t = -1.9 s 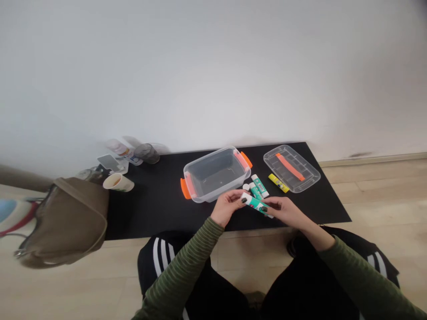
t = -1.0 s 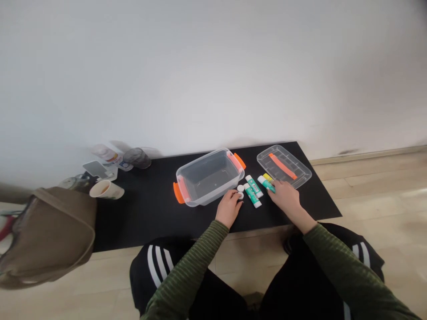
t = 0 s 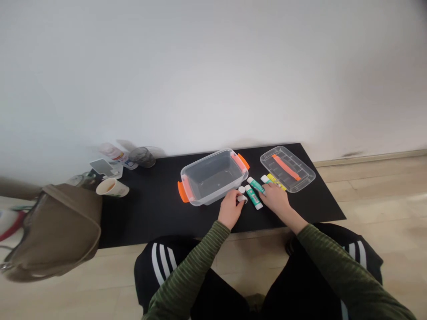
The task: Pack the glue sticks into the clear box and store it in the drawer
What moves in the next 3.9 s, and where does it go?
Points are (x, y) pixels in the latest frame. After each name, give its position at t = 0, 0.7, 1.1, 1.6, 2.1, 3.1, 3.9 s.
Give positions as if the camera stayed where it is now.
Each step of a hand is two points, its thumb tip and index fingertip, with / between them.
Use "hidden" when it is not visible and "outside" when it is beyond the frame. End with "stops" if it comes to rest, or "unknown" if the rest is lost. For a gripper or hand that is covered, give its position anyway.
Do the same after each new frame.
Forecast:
green and white glue stick: (257, 186) (260, 196) (260, 199) (260, 200) (259, 202) (259, 210) (263, 189)
white glue stick cap: (242, 198) (242, 193) (242, 193) (246, 197) (246, 198) (249, 203) (258, 183)
left hand: (243, 201)/(243, 197) (239, 192)/(242, 191) (239, 193)/(241, 191) (243, 196)/(242, 193) (244, 198)/(243, 193) (249, 204)/(250, 196) (243, 203)/(246, 194)
right hand: (261, 192)/(263, 190) (267, 204)/(263, 197) (266, 207)/(262, 200) (269, 206)/(264, 198) (267, 208)/(263, 199) (263, 215)/(258, 212) (267, 195)/(269, 193)

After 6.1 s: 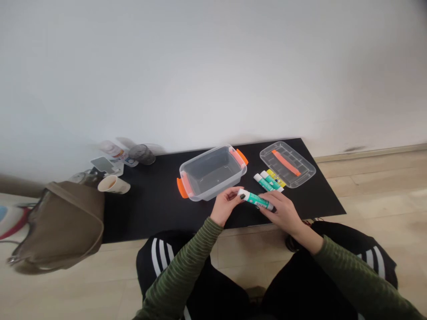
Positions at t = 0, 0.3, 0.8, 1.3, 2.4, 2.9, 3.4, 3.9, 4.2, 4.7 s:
clear plastic box with orange latches: (212, 173) (212, 173) (212, 173) (212, 173) (220, 183) (224, 190) (224, 189) (222, 188) (224, 189) (229, 194)
green and white glue stick: (265, 184) (265, 184) (265, 184) (265, 184) (265, 184) (265, 184) (265, 184) (263, 186) (266, 184) (222, 196)
green and white glue stick: (256, 200) (256, 202) (255, 204) (249, 202) (212, 189) (202, 203) (199, 213) stops
white glue stick cap: (243, 194) (243, 195) (244, 196) (240, 194) (211, 175) hidden hidden hidden hidden hidden
left hand: (244, 196)/(244, 190) (247, 199)/(246, 192) (247, 200)/(247, 192) (244, 200)/(243, 187) (193, 191)/(187, 190) (195, 200)/(189, 197) (193, 197)/(187, 194) (193, 198)/(187, 195) (194, 198)/(188, 195) (200, 200)/(193, 196)
right hand: (262, 207)/(258, 197) (262, 210)/(258, 200) (259, 212)/(255, 204) (252, 212)/(247, 200) (220, 193)/(222, 189) (211, 207)/(213, 204) (267, 180)/(264, 176) (264, 190)/(265, 187) (266, 187)/(268, 184) (225, 202)/(226, 198)

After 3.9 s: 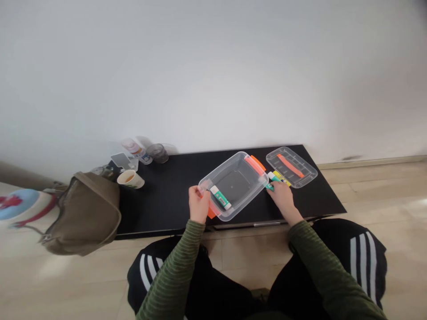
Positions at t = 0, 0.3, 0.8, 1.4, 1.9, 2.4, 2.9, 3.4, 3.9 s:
clear plastic box with orange latches: (233, 185) (234, 186) (240, 190) (243, 192) (243, 191) (242, 191) (243, 191) (243, 191) (246, 193)
green and white glue stick: (275, 179) (275, 179) (275, 179) (275, 179) (277, 181) (279, 183) (280, 186) (252, 185) (236, 188)
green and white glue stick: (270, 186) (273, 183) (235, 191) (228, 193) stops
left hand: (207, 192)/(202, 189) (209, 192)/(203, 189) (215, 194)/(209, 189) (217, 196)/(211, 191) (217, 195)/(211, 189) (216, 194)/(210, 188) (216, 194)/(211, 187) (217, 194)/(211, 187) (219, 197)/(214, 188)
right hand: (270, 189)/(271, 187) (273, 186)/(275, 184) (238, 196)/(238, 193) (232, 197)/(233, 197) (277, 178)/(273, 173) (280, 185)/(278, 182) (278, 188)/(279, 185) (255, 193)/(254, 185) (240, 193)/(241, 191)

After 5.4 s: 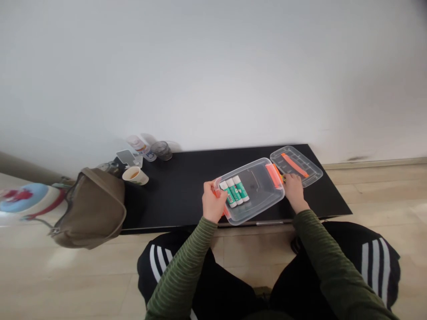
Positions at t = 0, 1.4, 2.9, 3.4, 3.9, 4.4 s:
clear plastic box with orange latches: (249, 191) (249, 190) (256, 186) stops
clear lid with orange handle: (296, 165) (296, 165) (296, 159) (278, 169) (259, 181) (259, 182)
yellow glue stick: (285, 178) (247, 188) (270, 188) stops
left hand: (222, 193)/(217, 186) (222, 192)/(218, 187) (230, 177)/(226, 176) (230, 176)/(227, 175) unknown
right hand: (285, 181)/(283, 178) (243, 184)/(245, 176) (305, 172)/(304, 172) unknown

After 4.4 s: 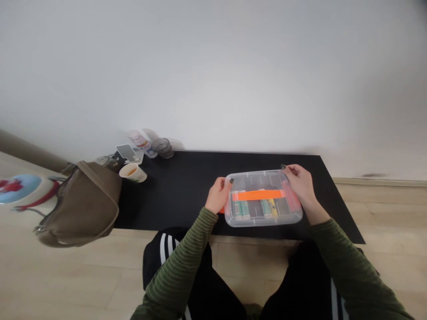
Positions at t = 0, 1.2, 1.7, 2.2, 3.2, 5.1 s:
left hand: (232, 181)/(230, 183) (230, 190)/(227, 187) (235, 199)/(233, 191) (233, 197)/(229, 186) stops
right hand: (283, 167)/(283, 171) (293, 174)/(288, 177) (286, 192)/(284, 192) (287, 191)/(286, 190) (287, 192)/(284, 184) unknown

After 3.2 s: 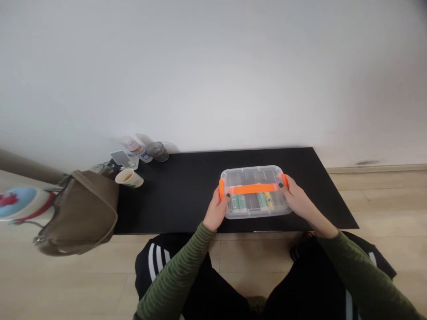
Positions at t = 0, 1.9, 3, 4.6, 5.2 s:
clear plastic box with orange latches: (254, 195) (255, 194) (249, 206) (247, 255) (244, 255)
clear lid with orange handle: (254, 189) (256, 188) (250, 201) (247, 252) (245, 252)
white drawer: hidden hidden (276, 259) (282, 270) (282, 270)
left hand: (227, 193)/(224, 183) (230, 192)/(228, 184) (223, 212)/(221, 206) (226, 261)/(225, 247) (239, 283)/(243, 274)

